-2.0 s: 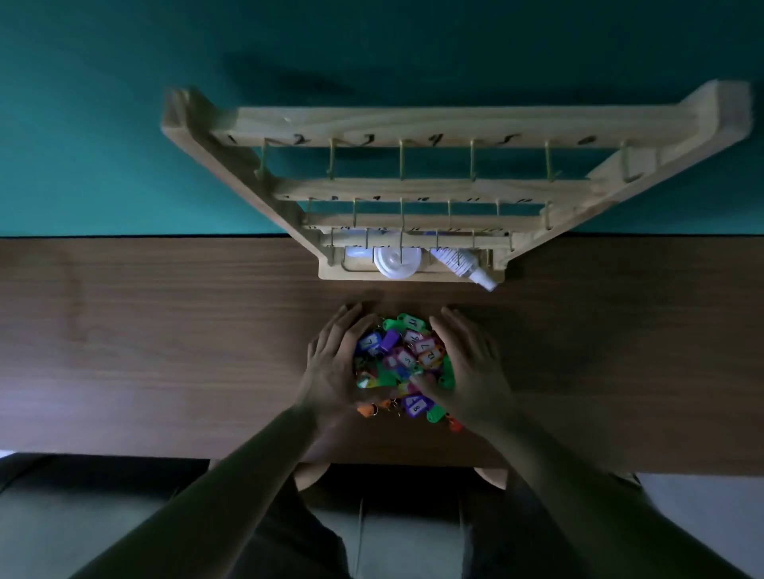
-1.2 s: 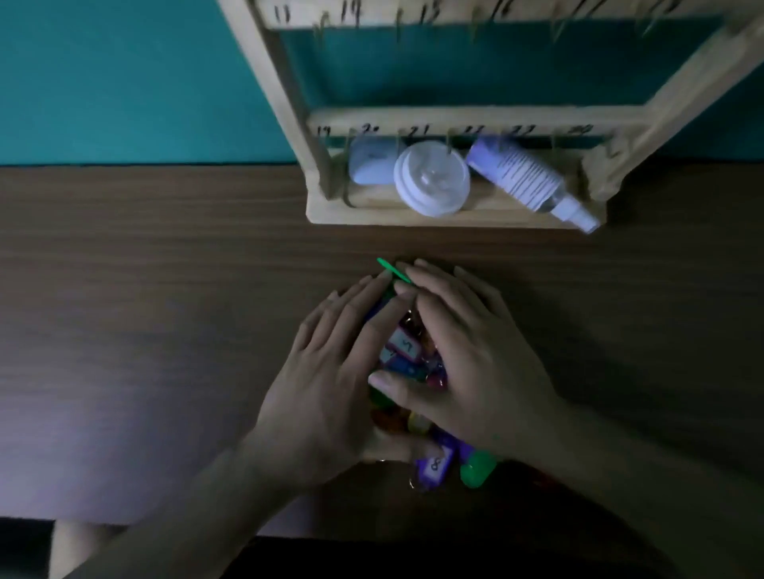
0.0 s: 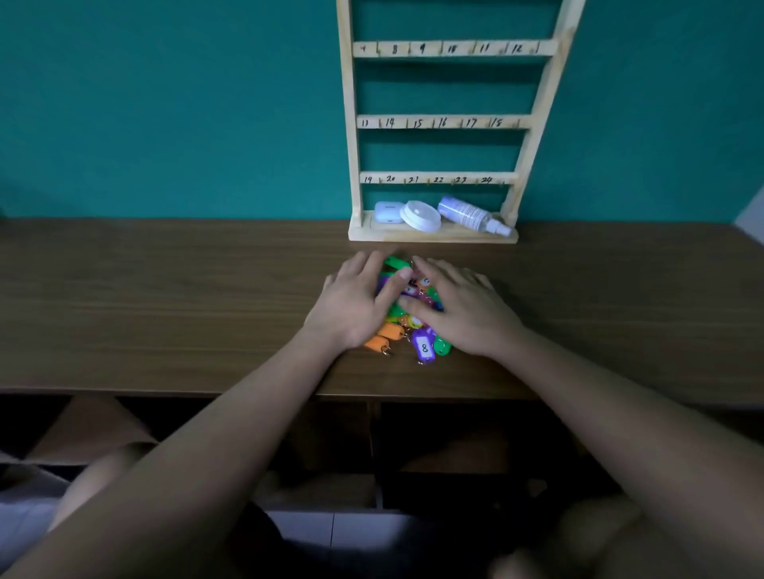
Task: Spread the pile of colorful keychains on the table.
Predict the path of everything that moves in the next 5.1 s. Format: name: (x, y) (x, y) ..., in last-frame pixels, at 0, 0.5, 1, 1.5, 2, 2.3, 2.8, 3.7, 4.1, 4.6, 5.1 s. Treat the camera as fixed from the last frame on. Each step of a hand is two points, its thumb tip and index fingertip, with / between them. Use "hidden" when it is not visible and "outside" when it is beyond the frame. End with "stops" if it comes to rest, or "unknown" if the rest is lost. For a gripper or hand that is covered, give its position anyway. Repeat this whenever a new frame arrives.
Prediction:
pile of colorful keychains: (407, 308) (396, 306) (341, 308) (309, 295) (278, 302) (289, 304) (290, 304) (296, 306) (294, 307) (285, 308) (285, 308)
green key tag: hidden hidden hidden hidden hidden hidden hidden hidden hidden (264, 268) (267, 244)
left hand: (405, 272)/(396, 254) (380, 267)/(381, 256) (375, 350)/(344, 266) (325, 316)/(294, 263) (284, 311)/(260, 271) (249, 296)/(246, 279) (276, 314)/(284, 281) (246, 288)/(254, 278) (259, 266)/(276, 255) (268, 250)/(272, 238) (262, 226)/(262, 229)
right hand: (401, 295)/(415, 255) (391, 275)/(397, 253) (335, 280)/(333, 254) (306, 259)/(313, 240) (279, 272)/(279, 254) (317, 272)/(308, 262) (311, 298)/(312, 280) (345, 260)/(341, 258) (341, 266)/(329, 261) (343, 258)/(334, 256) (332, 243)/(328, 242)

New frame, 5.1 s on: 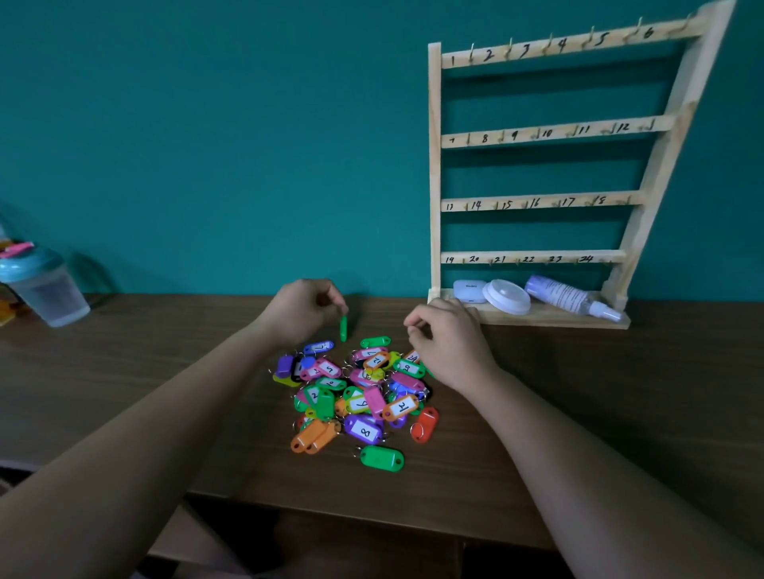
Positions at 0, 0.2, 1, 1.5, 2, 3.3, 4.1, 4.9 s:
green key tag: (344, 327) (352, 309) (351, 328) stops
green key tag: (375, 341) (375, 341) (378, 342) (385, 331) (365, 329) stops
orange key tag: (376, 361) (376, 361) (376, 361) (376, 361) (376, 361) (365, 352) (360, 350) (393, 318)
left hand: (340, 308)/(341, 311) (340, 308)/(338, 308) (363, 343)/(376, 336) (372, 330)/(372, 328) (341, 333)/(343, 327) (337, 358)/(361, 344) (332, 352)/(351, 351) (338, 363)/(359, 345)
right hand: (412, 327)/(407, 326) (409, 326)/(403, 324) (415, 331)/(408, 330) (415, 330)/(409, 328) (408, 332)/(398, 328) (414, 339)/(400, 328) (353, 349)/(368, 346) (400, 321)/(399, 319)

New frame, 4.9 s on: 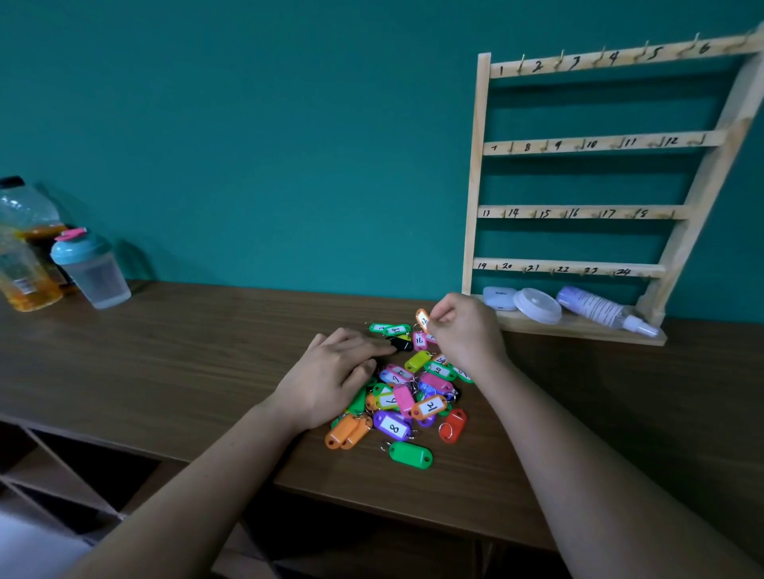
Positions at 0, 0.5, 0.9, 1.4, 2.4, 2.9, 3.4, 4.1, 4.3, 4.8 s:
pile of colorful keychains: (399, 393) (399, 393) (396, 398) (396, 400) (391, 400) (389, 396) (384, 392) stops
purple key tag: hidden hidden hidden hidden hidden hidden (316, 359) (304, 356) (301, 355) hidden
left hand: (368, 359)/(390, 344) (380, 353)/(391, 333) (388, 347)/(400, 333) (381, 346)/(386, 338) (383, 350)/(370, 339) (360, 316)/(356, 321) (298, 361)/(314, 341) (306, 358)/(304, 355) (284, 352)/(284, 360) (302, 377)/(311, 366)
right hand: (429, 323)/(430, 321) (435, 322)/(430, 317) (421, 349)/(409, 345) (412, 360)/(410, 352) (410, 353)/(409, 344) (409, 341)/(398, 336) (401, 356)/(390, 355) (400, 364)/(389, 357) (410, 353)/(396, 348) (426, 329)/(415, 320)

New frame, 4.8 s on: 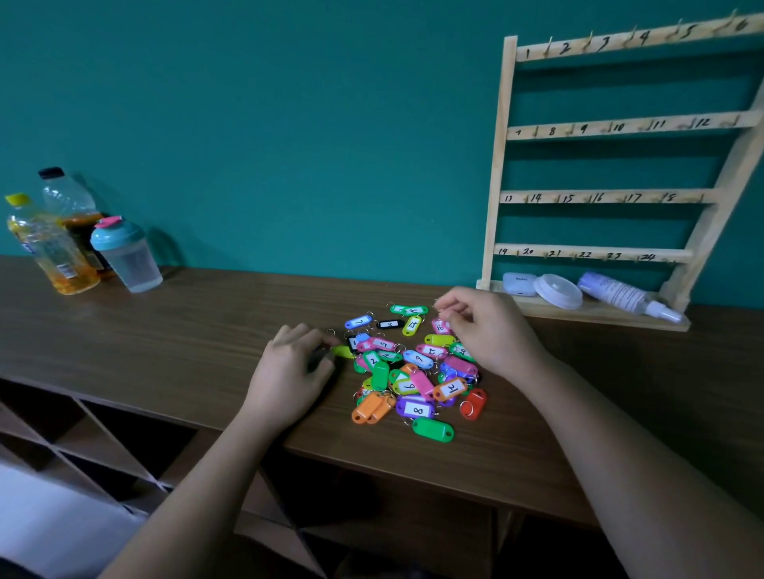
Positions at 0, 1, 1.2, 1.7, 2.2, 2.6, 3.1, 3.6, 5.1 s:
left hand: (327, 357)/(336, 347) (337, 370)/(351, 351) (338, 370)/(354, 354) (340, 362)/(354, 337) (353, 333)/(366, 325) (358, 342)/(364, 334) (357, 342)/(354, 331) (330, 347)/(341, 337) (337, 387)/(356, 350)
right hand: (448, 312)/(436, 304) (404, 345)/(390, 324) (405, 345)/(394, 324) (385, 342)/(378, 323) (394, 342)/(382, 326) (404, 341)/(400, 343) (397, 345)/(395, 342) (407, 339)/(391, 336) (393, 357)/(369, 352)

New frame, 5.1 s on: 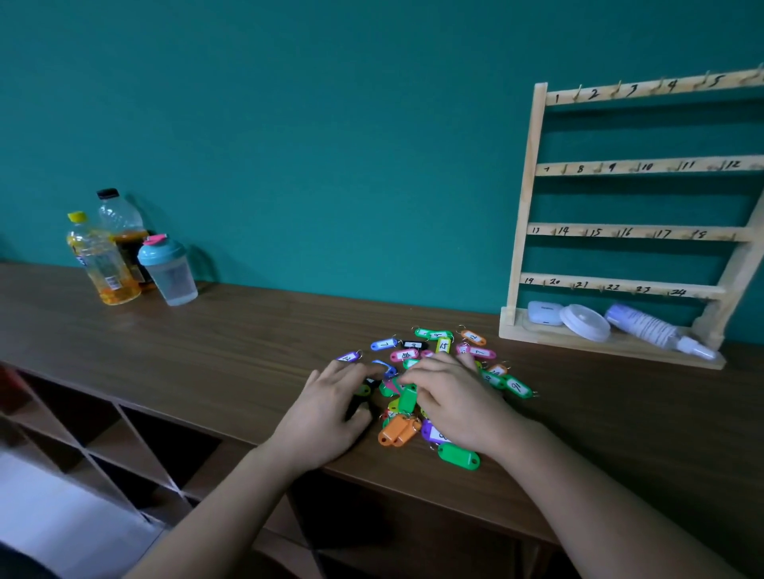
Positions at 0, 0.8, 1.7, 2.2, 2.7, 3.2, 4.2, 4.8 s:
left hand: (364, 408)/(383, 372) (397, 392)/(402, 381) (371, 400)/(372, 397) (385, 396)/(385, 384) (385, 367)/(381, 363) (406, 367)/(400, 361) (372, 371)/(366, 359) (424, 423)/(427, 393)
right hand: (419, 381)/(395, 375) (420, 375)/(411, 363) (416, 381)/(407, 376) (415, 380)/(408, 381) (427, 370)/(420, 370) (453, 360)/(439, 360) (446, 364)/(437, 369) (430, 383)/(423, 375)

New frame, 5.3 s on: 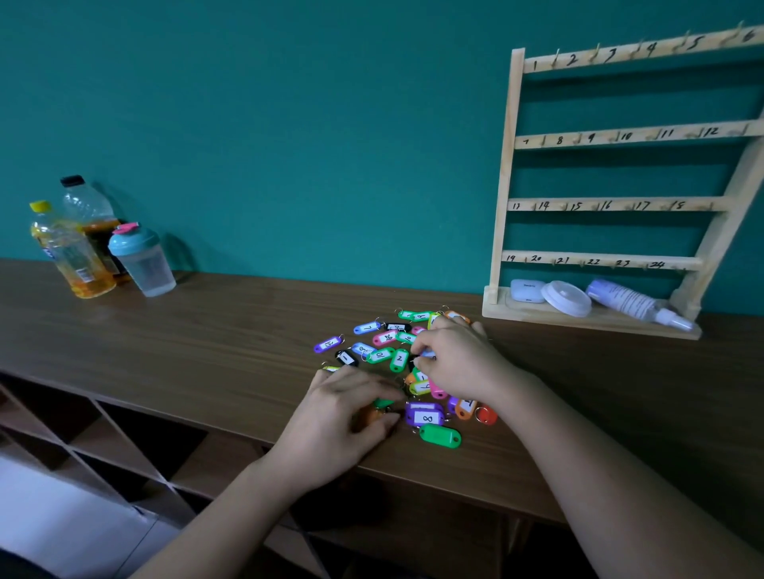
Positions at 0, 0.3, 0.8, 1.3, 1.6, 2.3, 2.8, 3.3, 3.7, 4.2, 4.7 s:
black key tag: (417, 365) (417, 365) (417, 365) (417, 365) (417, 365) (417, 365) (417, 365) (420, 352) (424, 329) (422, 360) (422, 361)
left hand: (394, 415)/(400, 397) (340, 358)/(346, 355) (343, 350)/(333, 349) (340, 352)/(342, 351) (337, 345)/(339, 344) (332, 341)/(336, 338) (312, 347)/(327, 339) (317, 347)/(329, 337) (333, 348)/(331, 339) (328, 346)/(329, 342) (318, 343)/(322, 340)
right hand: (414, 353)/(410, 350) (417, 349)/(412, 355) (413, 352)/(417, 358) (423, 347)/(421, 355) (426, 350)/(418, 353) (435, 348)/(417, 355) (423, 376)/(413, 355) (420, 348)/(419, 339) (432, 324)/(429, 319) (452, 349)/(421, 354) (423, 345)/(421, 348)

